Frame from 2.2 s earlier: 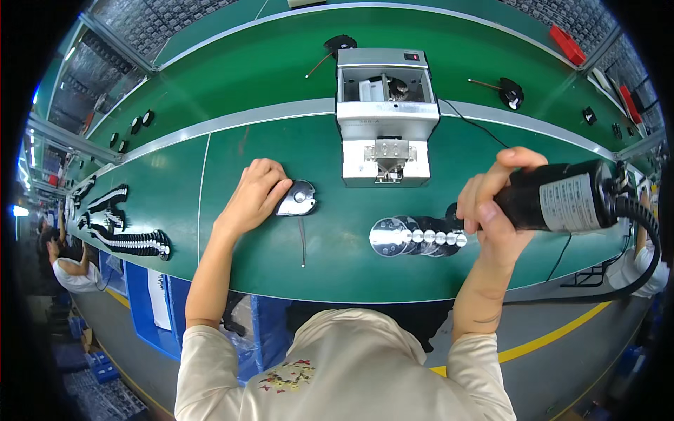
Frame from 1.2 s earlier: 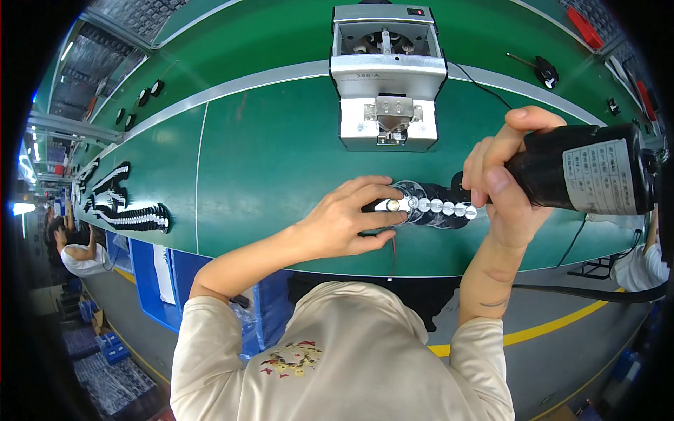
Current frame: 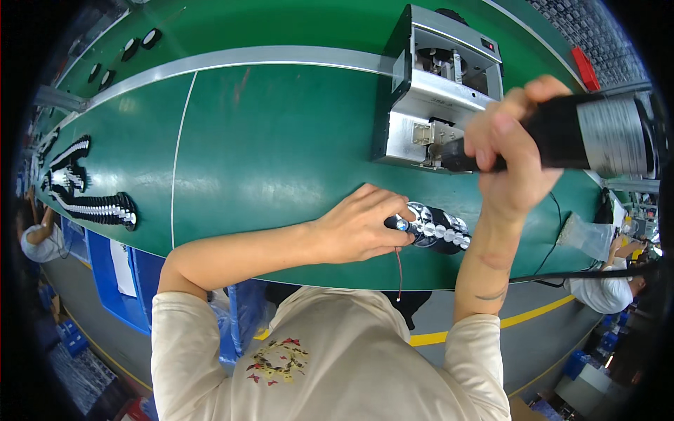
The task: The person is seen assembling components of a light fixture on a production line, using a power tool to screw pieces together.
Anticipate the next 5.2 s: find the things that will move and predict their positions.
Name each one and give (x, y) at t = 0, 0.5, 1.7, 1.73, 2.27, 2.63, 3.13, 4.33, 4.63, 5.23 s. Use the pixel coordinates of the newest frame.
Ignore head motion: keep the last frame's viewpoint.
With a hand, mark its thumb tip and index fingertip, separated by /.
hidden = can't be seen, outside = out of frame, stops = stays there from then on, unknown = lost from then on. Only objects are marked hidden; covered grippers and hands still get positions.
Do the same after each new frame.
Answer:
black electric screwdriver: (558, 135) (505, 224) (548, 150) (545, 167) (499, 253) (464, 277) (542, 302) hidden hidden hidden
black light housing with wire: (400, 222) (398, 222) (395, 222) (396, 223) (398, 223) (399, 226) (399, 234) outside stops
black light housing with wire: hidden hidden hidden hidden hidden hidden hidden (224, 19) (187, 43) (200, 101)
left hand: (397, 247)/(406, 241) (402, 248)/(406, 243) (401, 248)/(409, 242) (400, 247)/(409, 242) (402, 249)/(409, 243) (399, 251)/(408, 246) (391, 249)/(413, 239) (243, 26)/(234, 10) (205, 53)/(198, 34) (221, 102)/(206, 64)
right hand: (506, 123)/(529, 78) (493, 220)/(527, 163) (518, 141)/(542, 85) (519, 161)/(546, 101) (497, 250)/(533, 215) (458, 268)/(500, 251) (522, 295)/(587, 237) (560, 222)/(590, 199) (559, 222)/(591, 196) (564, 227)/(592, 202)

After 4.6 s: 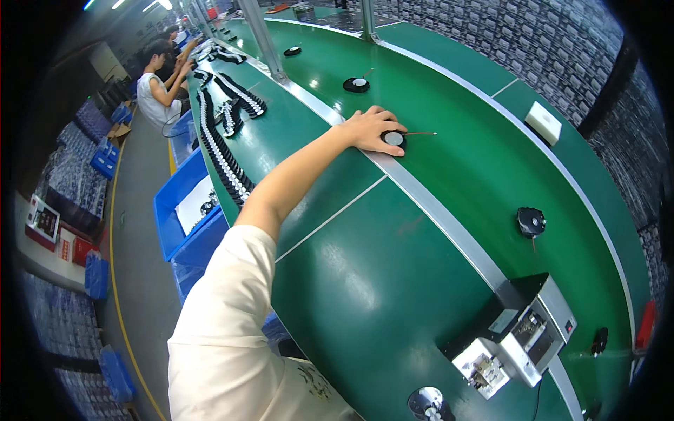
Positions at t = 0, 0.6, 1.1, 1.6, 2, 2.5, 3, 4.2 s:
long row of shiny black plates: (223, 163) (223, 163) (223, 163) (223, 163) (223, 163) (238, 170) (244, 176) (290, 253)
black light housing with wire: (393, 139) (373, 208) (369, 213) stops
black light housing with wire: (356, 84) (356, 84) (383, 98) (332, 131) (339, 142) stops
left hand: (397, 157)/(402, 132) (382, 214)/(394, 174) (388, 104)/(386, 91) (350, 139)/(348, 110) (314, 116)/(305, 80) (219, 132)/(205, 136) (229, 128)/(198, 126) (215, 110)/(208, 106)
right hand: outside outside outside (525, 408)/(557, 393) (362, 393)/(409, 401) (248, 217)/(281, 178) (261, 221)/(277, 182) (314, 300)/(339, 258)

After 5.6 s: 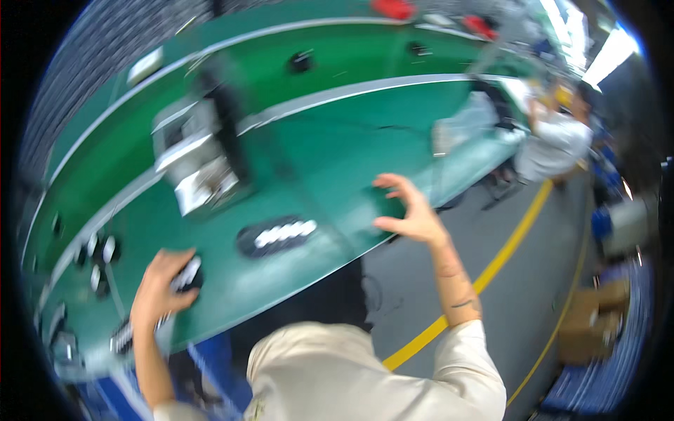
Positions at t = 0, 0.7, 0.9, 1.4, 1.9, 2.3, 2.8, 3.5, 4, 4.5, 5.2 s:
short stack of shiny black plates: (277, 235) (280, 238) (278, 238) (302, 228) (295, 230) (314, 227) (378, 174) (379, 177) (366, 165) stops
long row of shiny black plates: (153, 310) (180, 296) (181, 296) (190, 293) (196, 291) (225, 273) (287, 229) (297, 220) (244, 227) (257, 225) (285, 221)
black light housing with wire: (57, 223) (57, 223) (57, 223) (57, 223) (57, 223) (57, 223) (57, 223) (57, 223) (93, 186) (71, 208) (199, 280)
left hand: (194, 293)/(194, 252) (251, 268)/(252, 210) (250, 271)/(251, 211) (245, 279)/(246, 228) (270, 263)/(266, 210) (242, 278)/(232, 222) (220, 281)/(216, 231) (209, 277)/(201, 228) (92, 194)/(83, 183) (56, 202)/(61, 201) (191, 299)/(185, 283)
right hand: (382, 226)/(388, 180) (303, 261)/(275, 200) (297, 254)/(270, 202) (321, 239)/(293, 196) (311, 243)/(284, 198) (334, 233)/(309, 196) (397, 184)/(380, 147) (406, 180)/(383, 154) (359, 250)/(374, 156) (252, 269)/(224, 226) (264, 258)/(239, 216)

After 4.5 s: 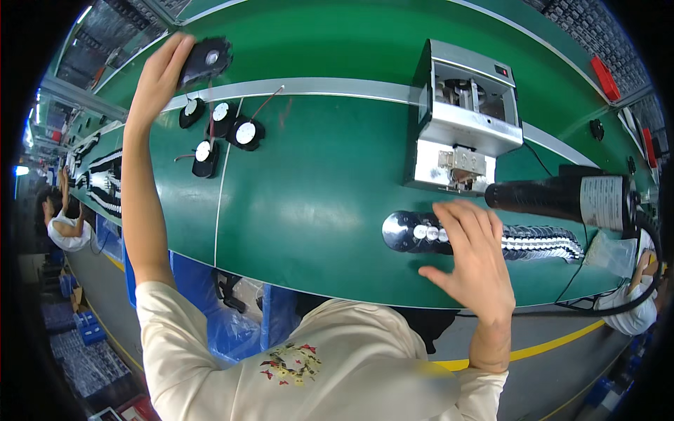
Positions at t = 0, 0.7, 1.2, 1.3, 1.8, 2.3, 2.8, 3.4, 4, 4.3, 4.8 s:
black electric screwdriver: (569, 198) (569, 198) (569, 198) (569, 198) (573, 180) (578, 201) (547, 141) (506, 220) (500, 223) (553, 195) (550, 164)
black light housing with wire: (204, 60) (352, 242) (425, 246) (426, 246) (425, 241) (423, 234) stops
left hand: (190, 45)/(198, 47) (331, 250)/(340, 233) (400, 254)/(418, 247) (402, 255)/(422, 249) (404, 256)/(424, 248) (416, 260)/(421, 252) stops
right hand: (429, 269)/(439, 215) (446, 266)/(456, 214) (501, 268)/(531, 228) (512, 258)/(546, 224) (546, 230)/(571, 134) (595, 198)/(597, 131) (535, 132)/(539, 86) (508, 229)/(527, 175) (466, 228)/(495, 192) (572, 192)/(590, 134) (545, 162)/(561, 107)

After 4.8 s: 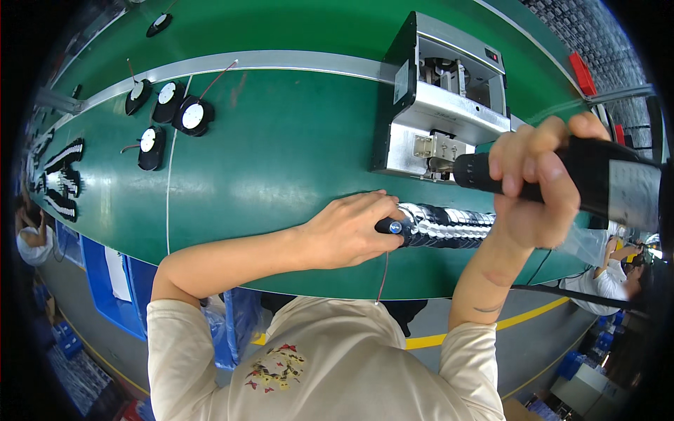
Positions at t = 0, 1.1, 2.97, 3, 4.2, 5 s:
black electric screwdriver: (569, 177) (550, 241) (579, 252) (578, 249) (576, 247) (575, 236)
black light housing with wire: (392, 225) (393, 226) (365, 13) stops
black light housing with wire: (159, 24) hidden (228, 2) (227, 5) (414, 251) (441, 250)
left hand: (387, 248)/(394, 242) (386, 248)/(396, 241) (258, 15)/outside (245, 12)/outside (373, 248)/(377, 236) (397, 248)/(402, 242)
right hand: (550, 166)/(576, 109) (526, 245)/(560, 186) (558, 250)/(588, 208) (557, 249)/(586, 207) (558, 250)/(586, 185) (565, 242)/(601, 179)

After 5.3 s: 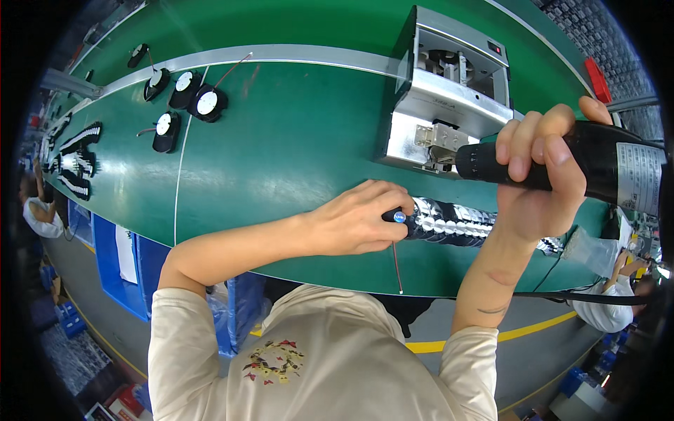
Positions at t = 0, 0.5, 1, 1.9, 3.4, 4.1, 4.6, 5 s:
black electric screwdriver: (574, 163) (540, 199) (518, 214) (559, 142) (568, 289) (578, 250) stops
black light housing with wire: (397, 216) (394, 215) (394, 215) (396, 214) (394, 218) (339, 9) stops
black light housing with wire: (137, 55) (137, 55) (137, 55) (137, 55) (137, 55) (206, 28) (312, 148) (364, 221)
left hand: (391, 240)/(393, 234) (391, 240)/(395, 236) (392, 242)/(397, 238) (392, 240)/(398, 235) (383, 239)/(400, 232) (215, 39)/(209, 28) (287, 109)/(289, 108) (327, 219)/(336, 212)
right hand: (559, 152)/(581, 86) (523, 203)/(552, 134) (475, 217)/(511, 166) (528, 123)/(549, 71) (561, 296)/(626, 224) (557, 245)/(600, 200) (555, 254)/(598, 195) (552, 248)/(590, 177)

